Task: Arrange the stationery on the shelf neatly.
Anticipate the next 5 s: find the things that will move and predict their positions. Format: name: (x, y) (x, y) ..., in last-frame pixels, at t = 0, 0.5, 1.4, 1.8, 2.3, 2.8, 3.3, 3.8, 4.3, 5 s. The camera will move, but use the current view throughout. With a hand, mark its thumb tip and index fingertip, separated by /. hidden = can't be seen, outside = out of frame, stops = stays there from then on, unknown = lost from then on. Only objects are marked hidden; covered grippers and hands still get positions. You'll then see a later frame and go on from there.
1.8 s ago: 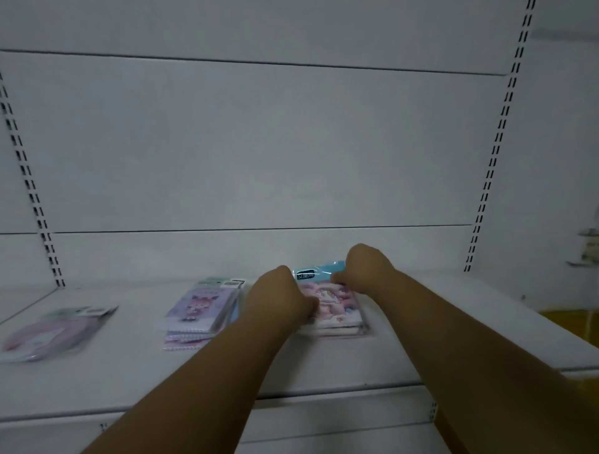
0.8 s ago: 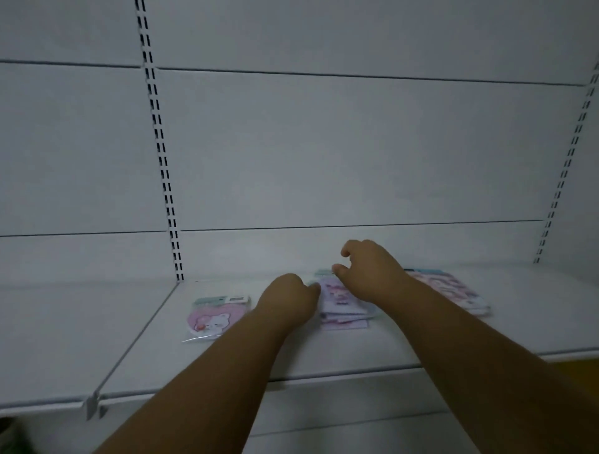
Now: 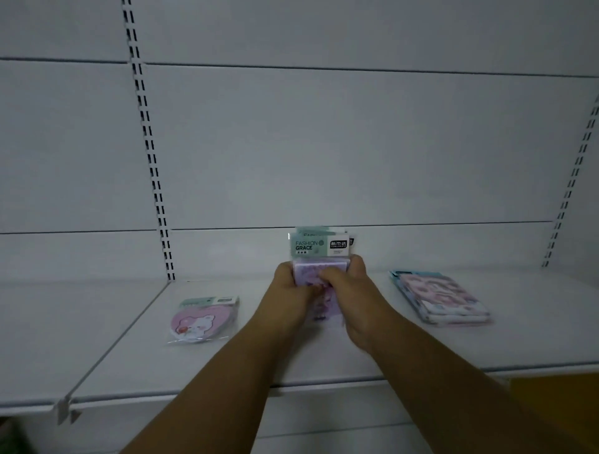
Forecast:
stack of purple spiral notepads: (321, 276) (321, 281) (323, 288) (321, 303) (316, 303) (320, 307) stops
left hand: (323, 285)/(316, 264) (314, 296)/(312, 267) (305, 299)/(307, 297) (303, 311)/(296, 298) (299, 319)/(287, 330) (299, 324)/(289, 334) (299, 322)/(290, 331) (301, 322)/(290, 328) (301, 312)/(288, 320) (299, 317)/(290, 321)
right hand: (317, 273)/(324, 258) (328, 274)/(323, 263) (332, 288)/(334, 299) (330, 285)/(353, 311) (341, 325)/(357, 330) (343, 330)/(355, 337) (344, 331)/(357, 337) (345, 326)/(356, 333) (345, 319)/(353, 325) (346, 317)/(356, 326)

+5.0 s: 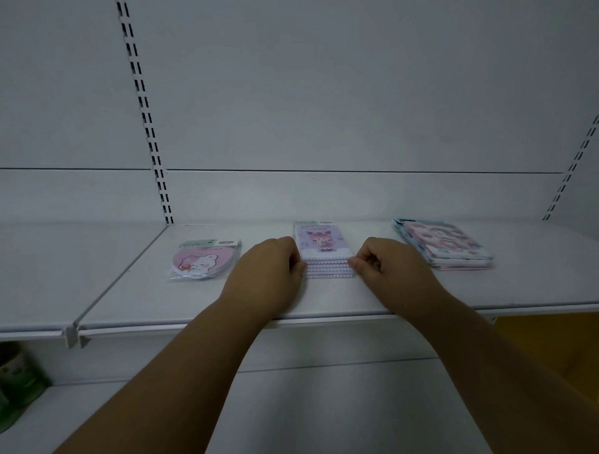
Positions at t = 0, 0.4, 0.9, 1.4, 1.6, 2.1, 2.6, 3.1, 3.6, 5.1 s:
left hand: (303, 257)/(294, 261) (292, 237)/(290, 252) (298, 240)/(298, 251) (289, 241)/(286, 258) (304, 251)/(295, 269) (300, 262)/(294, 269) (297, 265)/(295, 268) (302, 258)/(293, 268) (301, 243)/(291, 257) (194, 275)/(180, 258)
right hand: (351, 258)/(361, 267) (363, 238)/(357, 247) (338, 234)/(347, 251) (362, 236)/(367, 258) (350, 256)/(359, 268) (348, 262)/(354, 268) (349, 265)/(357, 271) (352, 265)/(364, 269) (355, 237)/(367, 250) (232, 274)/(232, 270)

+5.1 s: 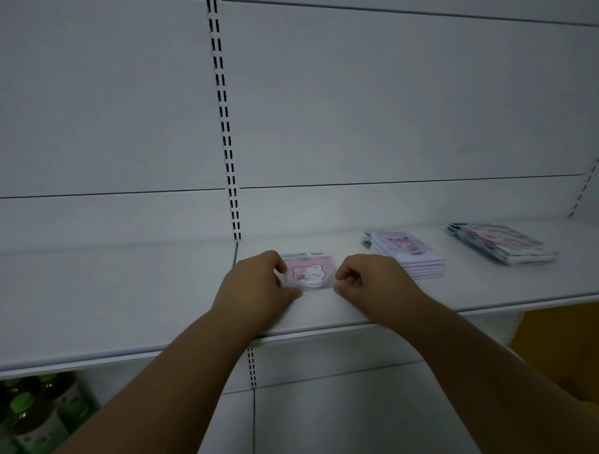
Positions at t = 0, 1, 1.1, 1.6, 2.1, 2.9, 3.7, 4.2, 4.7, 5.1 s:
pink unicorn notebook pack with blue header: (503, 241) (503, 241) (503, 241) (503, 241) (502, 240) (532, 224) (541, 227) (502, 239) (521, 240) (508, 239)
stack of pink and blue notebook packs: (515, 258) (515, 258) (515, 258) (515, 258) (515, 261) (537, 223) (545, 227) (509, 252) (529, 264) (515, 263)
left hand: (302, 286)/(287, 270) (302, 269)/(294, 265) (320, 264)/(314, 259) (528, 246)/(512, 240) (498, 237)/(482, 245) (532, 227)/(520, 211) (520, 254)/(516, 230) (499, 242)/(483, 247) (515, 253)/(485, 267) (495, 261)/(478, 264)
right hand: (338, 283)/(336, 279) (344, 263)/(345, 266) (360, 249)/(360, 252) (531, 216)/(531, 220) (510, 231)/(514, 232) (556, 189)/(538, 197) (576, 211)/(549, 205) (507, 213)/(506, 230) (548, 243)/(557, 262) (535, 265)/(547, 266)

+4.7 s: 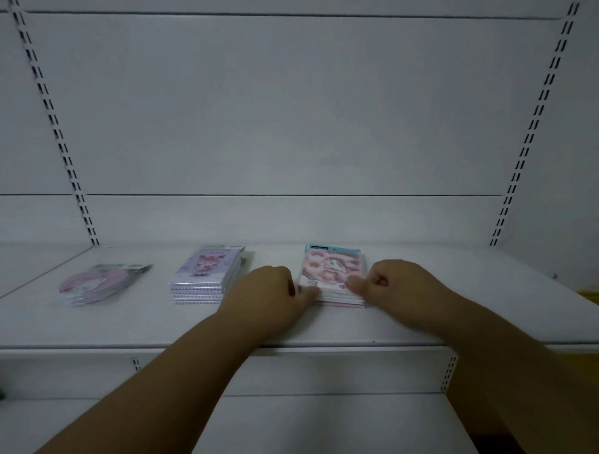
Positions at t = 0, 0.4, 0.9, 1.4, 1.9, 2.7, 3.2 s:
left hand: (318, 284)/(291, 297) (306, 291)/(295, 293) (301, 289)/(289, 291) (299, 287)/(286, 291) (296, 282)/(289, 291) (297, 281)/(288, 291) (302, 257)/(289, 277)
right hand: (346, 275)/(374, 299) (352, 300)/(371, 303) (354, 299)/(367, 305) (358, 299)/(370, 301) (359, 293)/(368, 299) (361, 290)/(370, 300) (356, 256)/(365, 279)

